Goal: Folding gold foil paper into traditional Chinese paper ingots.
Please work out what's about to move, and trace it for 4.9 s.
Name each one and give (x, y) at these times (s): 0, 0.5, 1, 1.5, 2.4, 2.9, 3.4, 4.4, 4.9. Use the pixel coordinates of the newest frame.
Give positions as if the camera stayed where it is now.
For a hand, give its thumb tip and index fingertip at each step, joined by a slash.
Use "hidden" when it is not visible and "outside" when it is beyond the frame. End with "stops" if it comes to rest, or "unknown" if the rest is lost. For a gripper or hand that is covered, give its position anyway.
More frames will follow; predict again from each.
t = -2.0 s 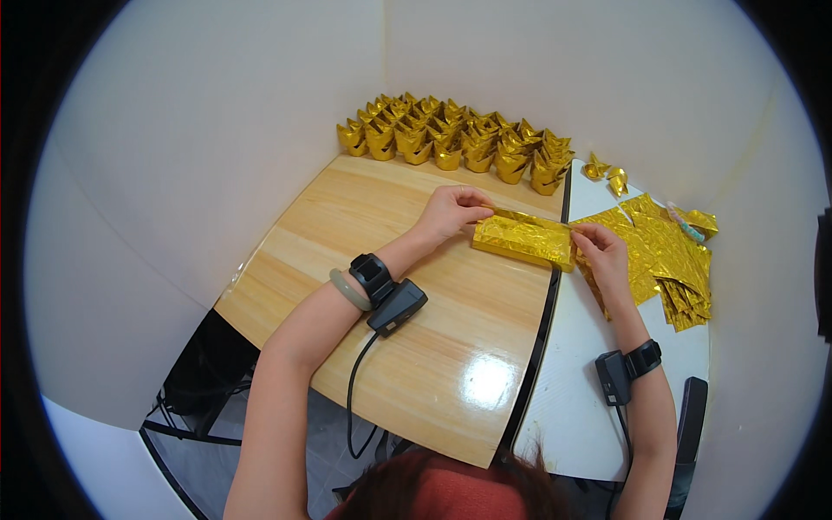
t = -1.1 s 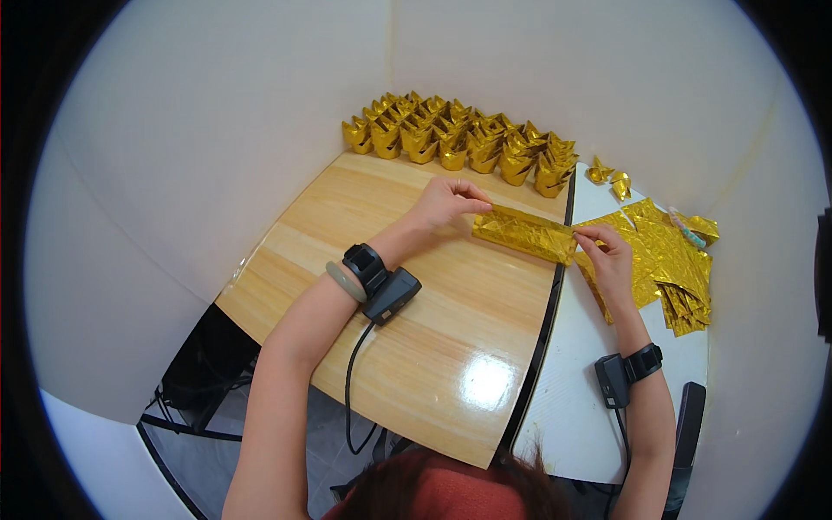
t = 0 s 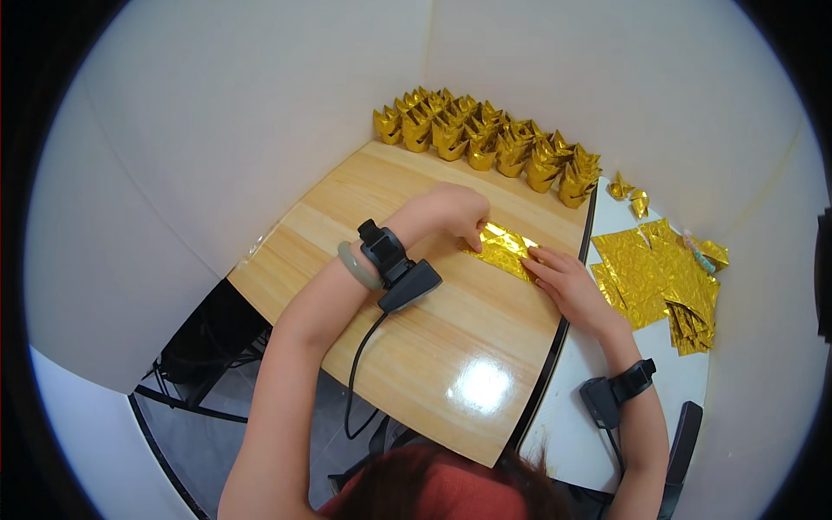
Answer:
gold foil paper piece: (507, 251) (516, 258) (516, 257) (505, 252) (514, 256) (519, 249) (527, 255) (536, 248) (523, 256)
left hand: (476, 247)/(468, 233) (503, 260)/(513, 242) (494, 265)/(491, 226) (492, 266)/(491, 229) (473, 243)/(487, 224) (493, 229)/(502, 209) (512, 223)/(531, 202) (517, 233)/(525, 214) (497, 270)/(502, 262)
right hand: (539, 283)/(528, 263) (542, 285)/(526, 260) (544, 306)/(551, 259) (491, 291)/(514, 235) (539, 305)/(563, 255) (548, 269)/(554, 254) (553, 262)/(539, 248) (570, 255)/(568, 247) (550, 288)/(550, 273)

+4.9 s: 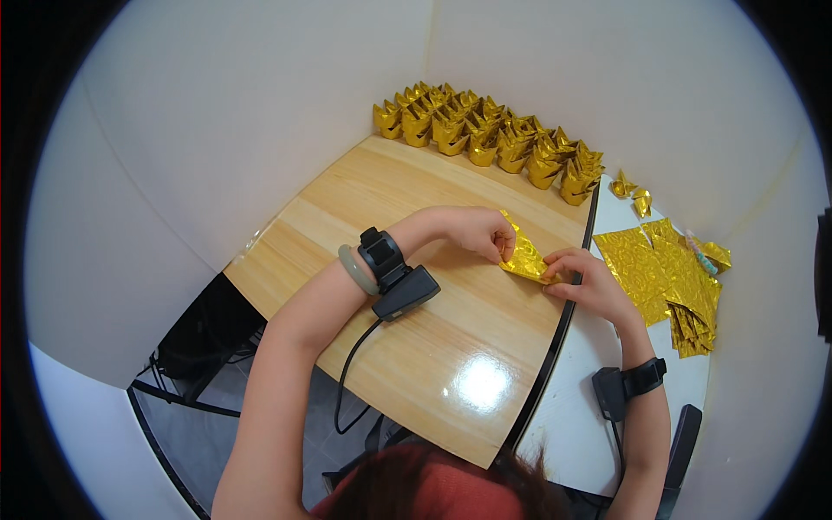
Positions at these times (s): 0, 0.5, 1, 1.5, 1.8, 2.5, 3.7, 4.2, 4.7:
gold foil paper piece: (524, 253) (526, 257) (520, 250) (519, 241) (525, 254) (525, 264) (511, 275) (507, 271) (526, 246)
left hand: (498, 267)/(503, 260) (506, 273)/(498, 259) (500, 265)/(496, 255) (506, 258)/(489, 227) (501, 261)/(510, 250) (488, 278)/(498, 263) (455, 276)/(493, 269) (471, 280)/(498, 272) (490, 248)/(502, 239)
right hand: (551, 287)/(551, 272) (549, 264)/(554, 240) (541, 289)/(541, 274) (522, 289)/(525, 266) (546, 270)/(544, 248) (576, 268)/(560, 248) (562, 283)/(549, 271) (533, 271)/(543, 254) (555, 258)/(558, 249)

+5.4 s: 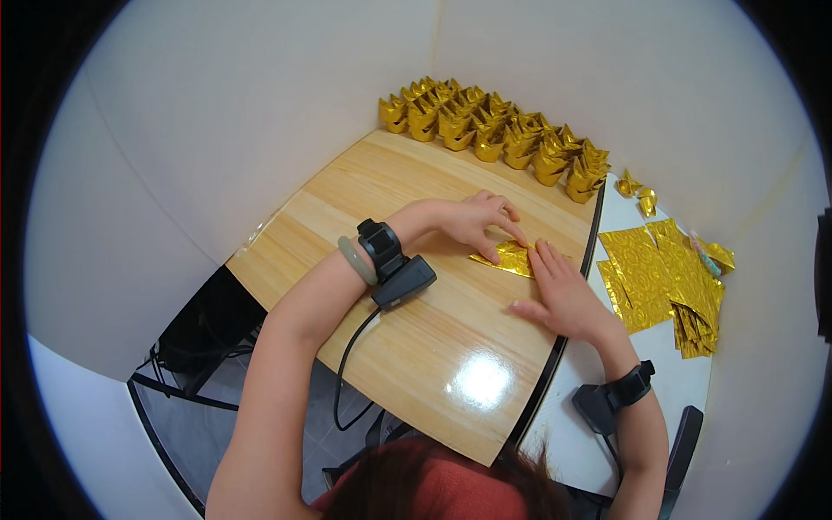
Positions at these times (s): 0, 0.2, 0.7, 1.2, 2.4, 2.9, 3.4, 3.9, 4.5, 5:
gold foil paper piece: (515, 259) (518, 262) (517, 258) (518, 259) (521, 261) (515, 259) (524, 267) (527, 273) (507, 267) (506, 270)
left hand: (494, 266)/(520, 245) (489, 271)/(522, 247) (489, 271)/(523, 245) (490, 273)/(518, 243) (511, 262)/(509, 252) (507, 250)/(509, 246) (510, 266)/(520, 262) (508, 269)/(530, 268) (514, 255)/(518, 251) (509, 258)/(507, 254)
right hand: (519, 298)/(536, 251) (516, 314)/(549, 252) (510, 303)/(541, 247) (530, 291)/(539, 255) (544, 265)/(542, 251) (536, 262)/(534, 248) (544, 270)/(551, 250) (553, 269)/(558, 249) (530, 274)/(533, 263) (531, 277)/(534, 261)

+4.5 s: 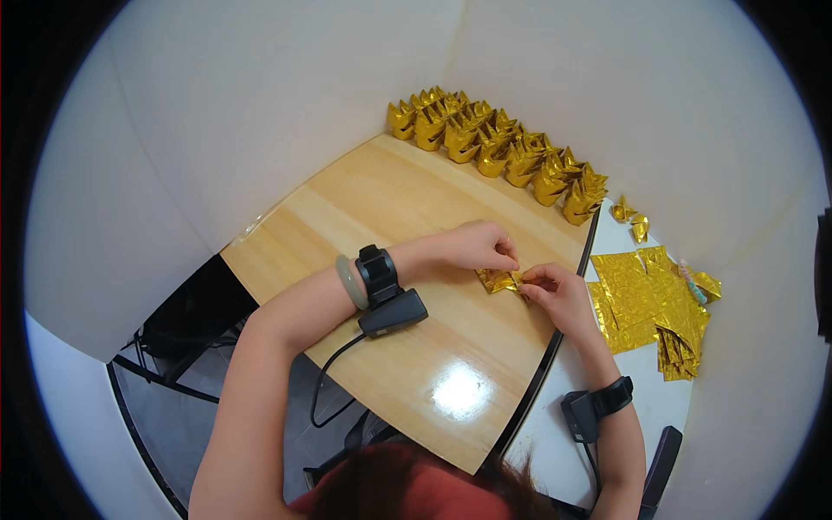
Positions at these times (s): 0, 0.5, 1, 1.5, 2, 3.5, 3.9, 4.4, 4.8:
gold foil paper piece: (501, 281) (499, 284) (513, 285) (495, 281) (501, 291) (514, 291) (507, 290) stops
left hand: (509, 270)/(513, 267) (503, 272)/(501, 268) (503, 281)/(505, 272) (512, 262)/(512, 260) (511, 278)/(525, 259) (491, 291)/(505, 281) (492, 288)/(505, 274) stops
right hand: (523, 290)/(526, 280) (523, 292)/(528, 277) (532, 291)/(538, 276) (527, 293)/(529, 283) (522, 296)/(532, 283) (536, 285)/(547, 254) (531, 299)/(529, 291) (525, 299)/(523, 288) (526, 286)/(535, 270)

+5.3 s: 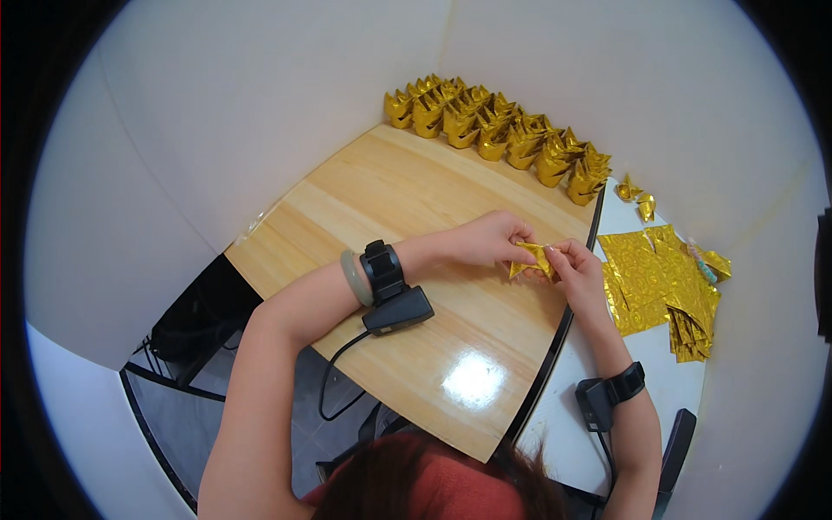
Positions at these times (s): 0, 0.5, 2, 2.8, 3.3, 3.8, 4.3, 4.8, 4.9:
gold foil paper piece: (533, 260) (539, 237) (544, 246) (548, 248) (545, 251) (550, 248) (542, 275) (528, 286) (526, 287)
left hand: (533, 262)/(533, 259) (536, 238)/(537, 238) (536, 234)/(543, 228) (537, 226)/(546, 234) (538, 230)/(548, 237) (534, 225)/(546, 238) (527, 264)/(558, 244) (509, 280)/(521, 273) (508, 277)/(522, 272)
right hand: (549, 250)/(545, 252) (554, 245)/(548, 252) (560, 245)/(545, 233) (564, 241)/(544, 235) (566, 237)/(546, 236) (569, 238)/(556, 227) (547, 258)/(533, 250) (566, 271)/(555, 271) (566, 276)/(555, 278)

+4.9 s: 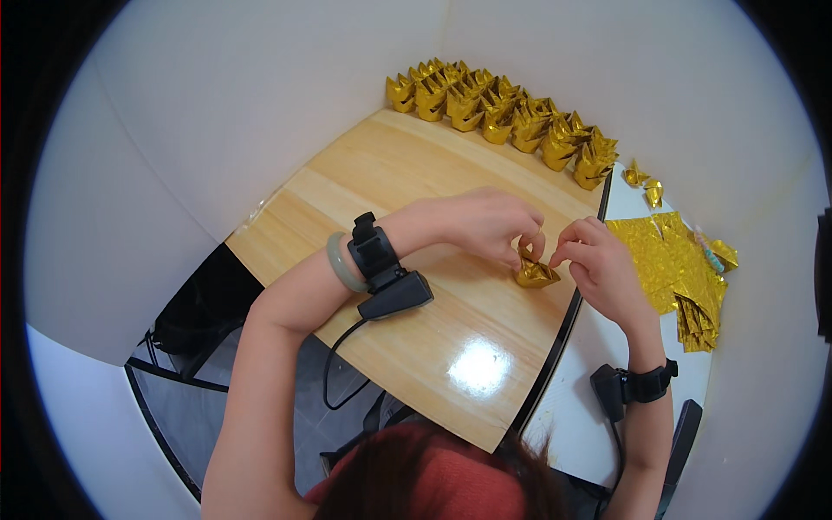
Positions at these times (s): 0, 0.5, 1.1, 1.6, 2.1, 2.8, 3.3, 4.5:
gold foil paper piece: (534, 273) (532, 275) (533, 276) (530, 252) (488, 110) (494, 111) (498, 120) (493, 119)
left hand: (515, 263)/(529, 257) (511, 267)/(519, 266) (511, 268)/(522, 262) (512, 247)/(521, 243) (473, 106)/(477, 105) (478, 104)/(481, 103) (486, 115)/(489, 114) (476, 112)/(493, 94)
right hand: (575, 261)/(564, 264) (567, 273)/(557, 276) (566, 273)/(552, 271) (561, 260)/(560, 250) (570, 250)/(568, 232) (565, 259)/(562, 249) unknown

